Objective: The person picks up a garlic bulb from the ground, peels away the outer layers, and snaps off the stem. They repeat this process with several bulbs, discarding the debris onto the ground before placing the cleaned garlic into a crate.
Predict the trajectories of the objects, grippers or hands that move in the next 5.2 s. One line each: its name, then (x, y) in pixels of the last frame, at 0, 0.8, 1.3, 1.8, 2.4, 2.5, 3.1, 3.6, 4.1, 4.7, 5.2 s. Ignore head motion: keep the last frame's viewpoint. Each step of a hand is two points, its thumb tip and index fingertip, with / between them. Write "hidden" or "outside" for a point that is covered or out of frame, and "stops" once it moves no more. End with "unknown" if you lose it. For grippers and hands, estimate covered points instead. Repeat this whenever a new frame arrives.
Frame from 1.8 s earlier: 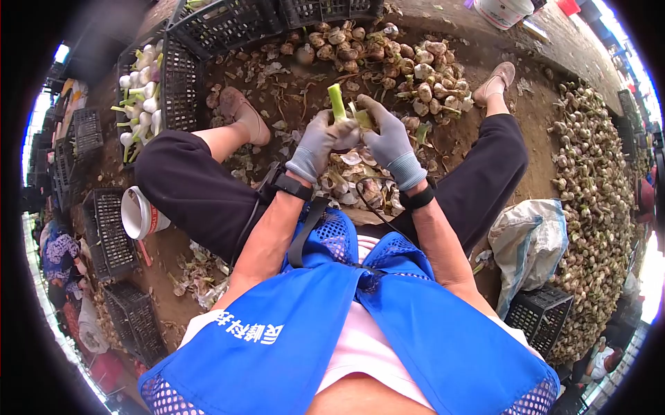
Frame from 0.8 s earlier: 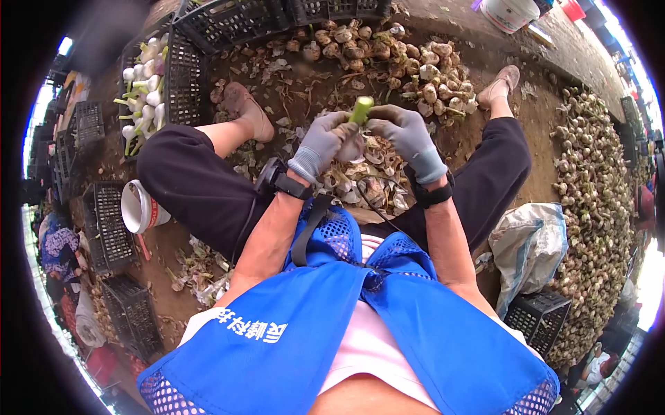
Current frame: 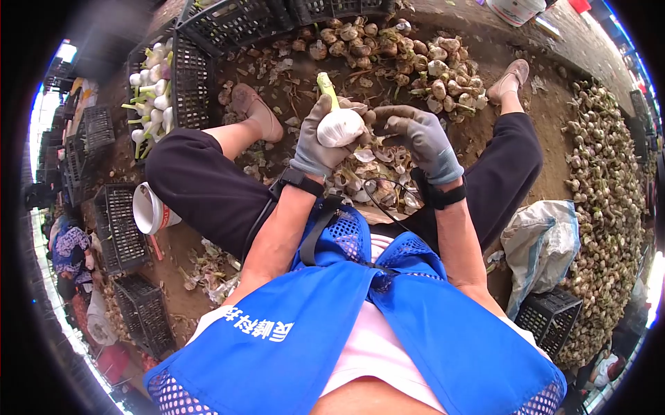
garlic bulb with thick green stem: (340, 127) (356, 124) (344, 117) (348, 122) hidden hidden hidden hidden hidden hidden hidden
garlic bulb with thin stem: hidden hidden hidden hidden hidden hidden (391, 60) (351, 106) (368, 111) (344, 113) (355, 113)
left hand: (321, 97)/(351, 100) (356, 106)/(355, 100) (317, 95)/(342, 91) (333, 106)/(346, 103) (317, 117)/(327, 119) (321, 117)/(331, 119) (331, 109)/(337, 109) (351, 105)/(352, 96) (355, 108)/(368, 108) (326, 100)/(351, 110) (360, 108)/(354, 96)
right hand: (391, 121)/(380, 114) (383, 116)/(377, 121) (372, 144)/(372, 144) (353, 132)/(351, 113) outside outside (391, 58)/(389, 55) (376, 94)/(371, 96) (399, 119)/(383, 104) (386, 122)/(376, 106) (393, 121)/(387, 109)

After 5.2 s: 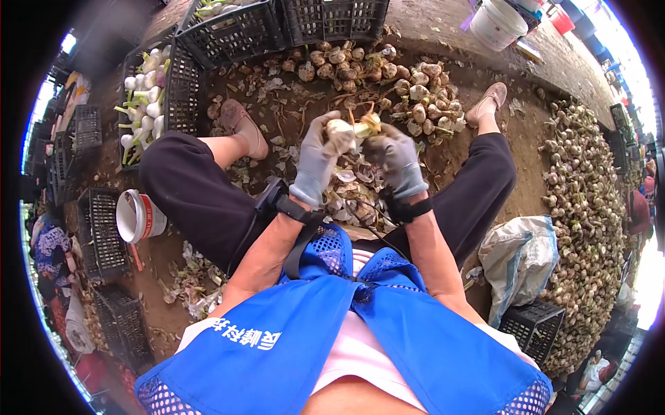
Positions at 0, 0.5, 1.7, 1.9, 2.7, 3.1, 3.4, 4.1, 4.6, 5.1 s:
garlic bulb with thin stem: (341, 133) (333, 130) (340, 149) (338, 142) (343, 146) (337, 146) (331, 148) (305, 146) (322, 154) hidden
left hand: (346, 129)/(341, 117) (336, 125)/(332, 116) (335, 130)/(340, 128) (328, 123)/(334, 124) (348, 130)/(345, 133) (319, 123)/(339, 125) (307, 118)/(328, 129) (283, 135)/(299, 131) (306, 135)/(320, 144) (311, 140)/(318, 140)
right hand: (375, 141)/(370, 131) (371, 132)/(362, 128) (373, 142)/(365, 138) (386, 136)/(375, 132) (358, 144)/(355, 136) (353, 166)/(346, 158) (342, 173)/(347, 171) (321, 172)/(322, 162) (346, 131)/(327, 139) (355, 6)/(344, 7)

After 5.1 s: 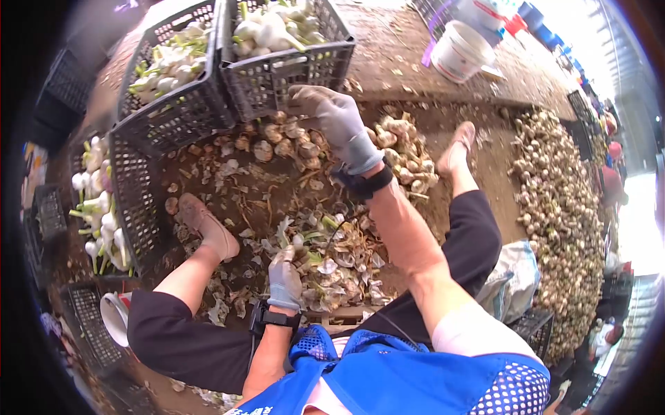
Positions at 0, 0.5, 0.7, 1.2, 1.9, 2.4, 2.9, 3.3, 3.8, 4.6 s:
large garlic bulb with stem: hidden (392, 125) (360, 138) (319, 262) (333, 270) (323, 266) (333, 259) (318, 265) (337, 266) (318, 268)
left hand: (288, 248)/(295, 246) (308, 248)/(319, 248) (296, 240)/(317, 239) (306, 258)/(312, 242) (331, 262)/(333, 246) (294, 245)/(319, 250) (340, 267)/(325, 242) (303, 253)/(320, 251) (327, 257)/(332, 243) (294, 255)/(311, 244)
right hand: (319, 92)/(304, 90) (388, 119)/(396, 115) (358, 141)/(360, 121) (340, 245)/(332, 241) (360, 277)/(354, 277) (349, 267)/(342, 259) (354, 259)/(352, 262) (350, 268)/(344, 268) (373, 258)/(365, 259) (341, 271)/(337, 249)

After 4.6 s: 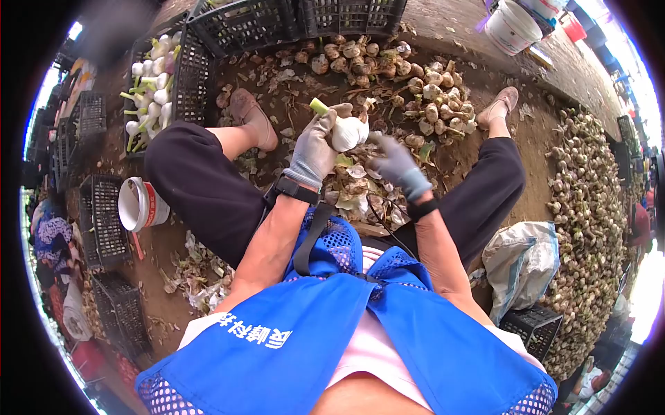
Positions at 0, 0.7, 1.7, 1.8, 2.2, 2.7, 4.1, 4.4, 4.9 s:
brownish garlic bulb with pale stem: hidden hidden hidden hidden hidden hidden hidden (433, 65) (340, 118)
left hand: (330, 111)/(348, 110) (325, 109)/(347, 115) (321, 119)/(324, 123) (328, 119)/(328, 123) (339, 114)/(336, 116) (347, 116)/(343, 118) (330, 137)/(336, 143) (331, 134)/(338, 138) (322, 115)/(333, 106)
right hand: (369, 161)/(369, 142) (377, 150)/(376, 132) (360, 153)/(367, 141) (350, 154)/(360, 142) (360, 146)/(354, 141) (365, 149)/(357, 149) (424, 75)/(428, 71) (417, 66)/(430, 69) (364, 119)/(358, 104)

